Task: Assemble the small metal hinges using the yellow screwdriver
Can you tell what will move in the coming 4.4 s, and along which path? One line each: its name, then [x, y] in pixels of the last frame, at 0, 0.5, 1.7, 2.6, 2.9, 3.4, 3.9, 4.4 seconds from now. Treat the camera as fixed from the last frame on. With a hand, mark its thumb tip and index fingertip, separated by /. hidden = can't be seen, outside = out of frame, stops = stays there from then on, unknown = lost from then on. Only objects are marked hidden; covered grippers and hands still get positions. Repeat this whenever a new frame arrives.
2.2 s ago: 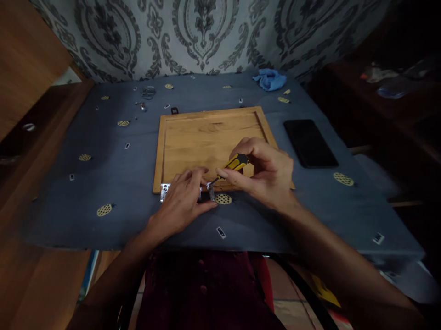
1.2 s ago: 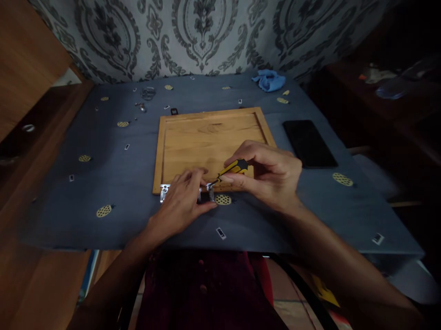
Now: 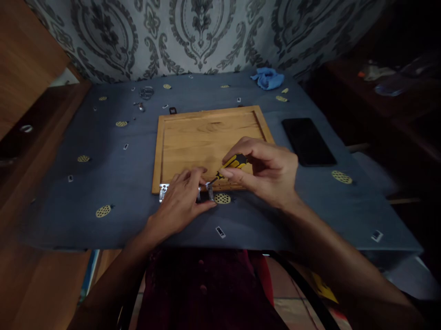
yellow and black screwdriver: [229, 166] [230, 166] [233, 164] [229, 167] [229, 166] [250, 159] [234, 164] [231, 165]
right hand: [215, 174]/[222, 168] [216, 176]/[222, 170] [217, 167]/[230, 167] [217, 173]/[219, 166] [219, 174]/[218, 166] [231, 159]/[240, 158] [220, 167]/[227, 166] [215, 172]/[224, 168]

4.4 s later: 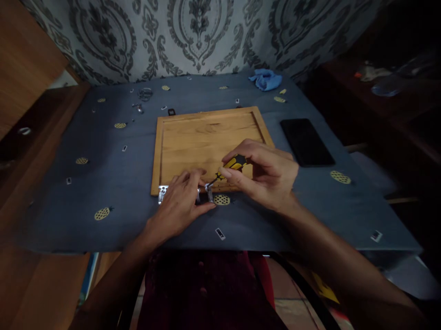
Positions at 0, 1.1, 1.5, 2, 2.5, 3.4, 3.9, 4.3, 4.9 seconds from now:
right hand: [214, 174]/[223, 169] [214, 184]/[224, 175] [213, 181]/[227, 175] [218, 171]/[228, 168] [214, 174]/[221, 167] [212, 183]/[222, 173] [212, 181]/[222, 173] [209, 178]/[233, 176] [208, 168]/[235, 173]

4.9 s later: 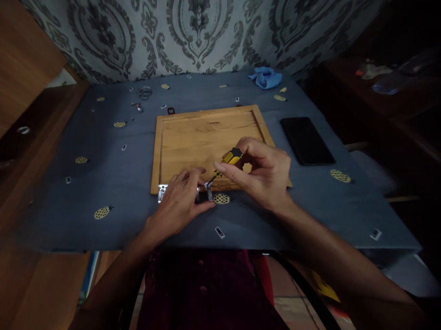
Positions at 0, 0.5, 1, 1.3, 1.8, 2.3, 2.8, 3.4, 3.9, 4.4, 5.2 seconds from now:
yellow and black screwdriver: [227, 162] [248, 155] [230, 162] [228, 164] [226, 167] [233, 161] [229, 164] [231, 161] stops
left hand: [211, 202]/[208, 176] [210, 202]/[208, 175] [211, 202]/[207, 176] [211, 203]/[207, 177] [211, 203]/[207, 180] [211, 202]/[207, 177] [211, 202]/[208, 178] [210, 202]/[208, 179] [209, 202]/[206, 173] [144, 148]/[143, 140] [135, 116]/[128, 112]
right hand: [208, 167]/[234, 172] [228, 151]/[251, 164] [213, 163]/[237, 170] [212, 168]/[228, 170] [216, 176]/[217, 172] [221, 166]/[229, 165] [217, 169]/[222, 169] [218, 164]/[227, 167] [215, 165]/[225, 167] [222, 158]/[227, 168] [227, 152]/[228, 164]

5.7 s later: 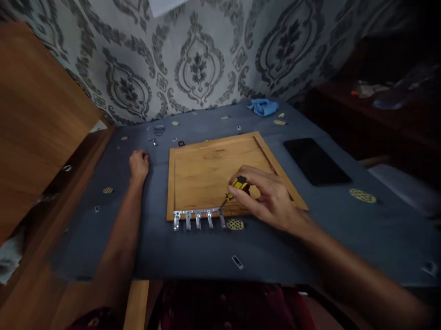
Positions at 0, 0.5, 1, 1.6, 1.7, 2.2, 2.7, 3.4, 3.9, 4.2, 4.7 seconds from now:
left hand: [148, 155]/[148, 155] [146, 157]/[147, 157] [163, 157]/[164, 159] [215, 203]/[212, 208] [217, 205]/[214, 209] [219, 210]/[217, 213] [220, 211]/[219, 214] [222, 210]/[218, 213] [220, 206]/[216, 205] [225, 228]/[220, 203] [227, 229]/[220, 197]

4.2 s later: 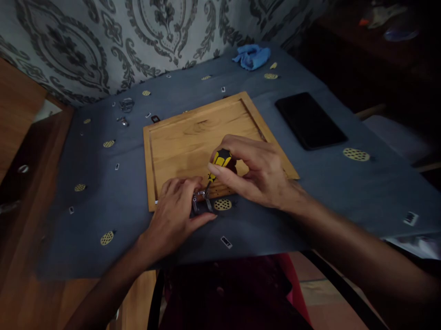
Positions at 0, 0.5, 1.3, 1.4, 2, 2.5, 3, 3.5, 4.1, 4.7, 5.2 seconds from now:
yellow and black screwdriver: [218, 165] [217, 166] [222, 162] [222, 162] [220, 169] [215, 174] [208, 179] [204, 183] [201, 186] [211, 177] [210, 178]
right hand: [208, 166]/[218, 172] [207, 166]/[219, 174] [204, 162]/[226, 169] [205, 162]/[226, 169] [204, 170]/[223, 177] [201, 183]/[201, 166] [203, 183]/[203, 168] [202, 189]/[191, 170] [193, 187]/[187, 170] [204, 170]/[210, 168] [203, 175]/[210, 170]

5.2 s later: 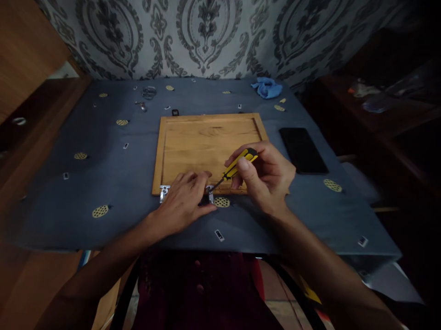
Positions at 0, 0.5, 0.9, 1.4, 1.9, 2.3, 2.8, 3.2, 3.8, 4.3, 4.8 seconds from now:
yellow and black screwdriver: [237, 166] [244, 164] [240, 165] [235, 168] [215, 166] [224, 164] [224, 166] [226, 168] [227, 164] [230, 162] [226, 164]
right hand: [236, 160]/[236, 160] [243, 157]/[242, 159] [239, 159]/[239, 162] [232, 164]/[229, 165] [206, 175]/[216, 170] [220, 167]/[211, 155] [215, 174]/[221, 165] [214, 173]/[226, 165] [219, 167]/[225, 166] [220, 162]/[231, 164] [218, 167]/[220, 160]

